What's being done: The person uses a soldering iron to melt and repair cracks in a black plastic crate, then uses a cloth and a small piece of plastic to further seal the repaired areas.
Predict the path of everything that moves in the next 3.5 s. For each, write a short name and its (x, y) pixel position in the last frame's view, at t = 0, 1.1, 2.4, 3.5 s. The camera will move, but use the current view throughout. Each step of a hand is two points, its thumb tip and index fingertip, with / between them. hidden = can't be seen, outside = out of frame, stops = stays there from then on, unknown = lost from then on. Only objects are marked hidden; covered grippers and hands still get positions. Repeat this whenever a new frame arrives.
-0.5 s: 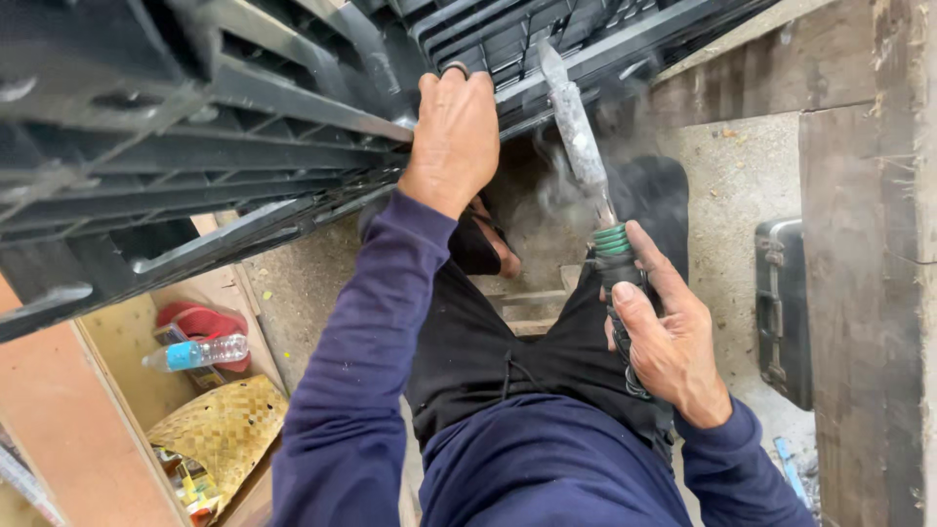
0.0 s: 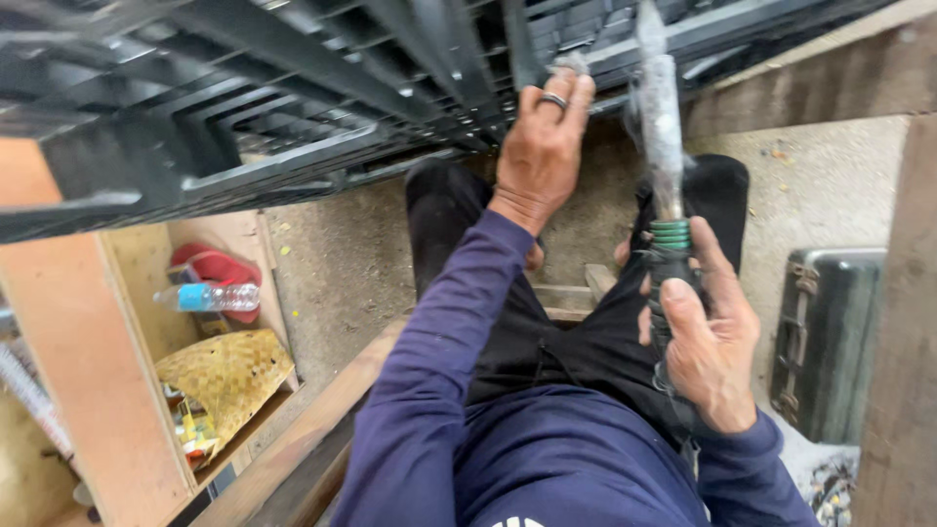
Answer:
soldering iron with green and black handle: (668, 198) (806, 260) outside outside
small crumpled grey cloth: (568, 64) (752, 206) outside outside
left hand: (567, 122)/(579, 79) (732, 237)/(744, 169) outside outside
right hand: (669, 284)/(695, 221) (731, 358)/(819, 303) outside outside

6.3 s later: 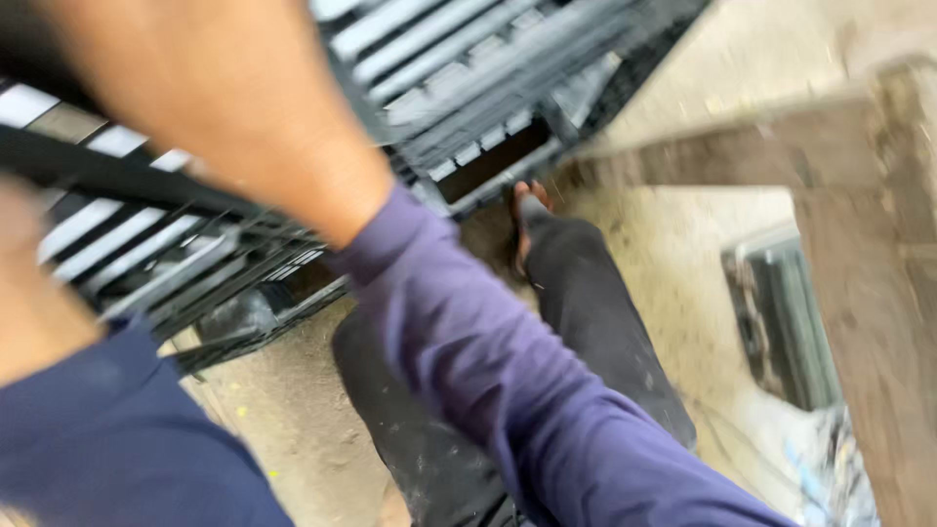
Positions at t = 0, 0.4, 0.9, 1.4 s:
large black plastic crate: (351, 146) (395, 124) (384, 134) (240, 178)
left hand: outside/(27, 130) outside/(13, 120) outside/(3, 109) outside/(22, 231)
right hand: (105, 27)/(80, 6) (240, 25)/outside (278, 52)/(243, 0) (335, 165)/(293, 107)

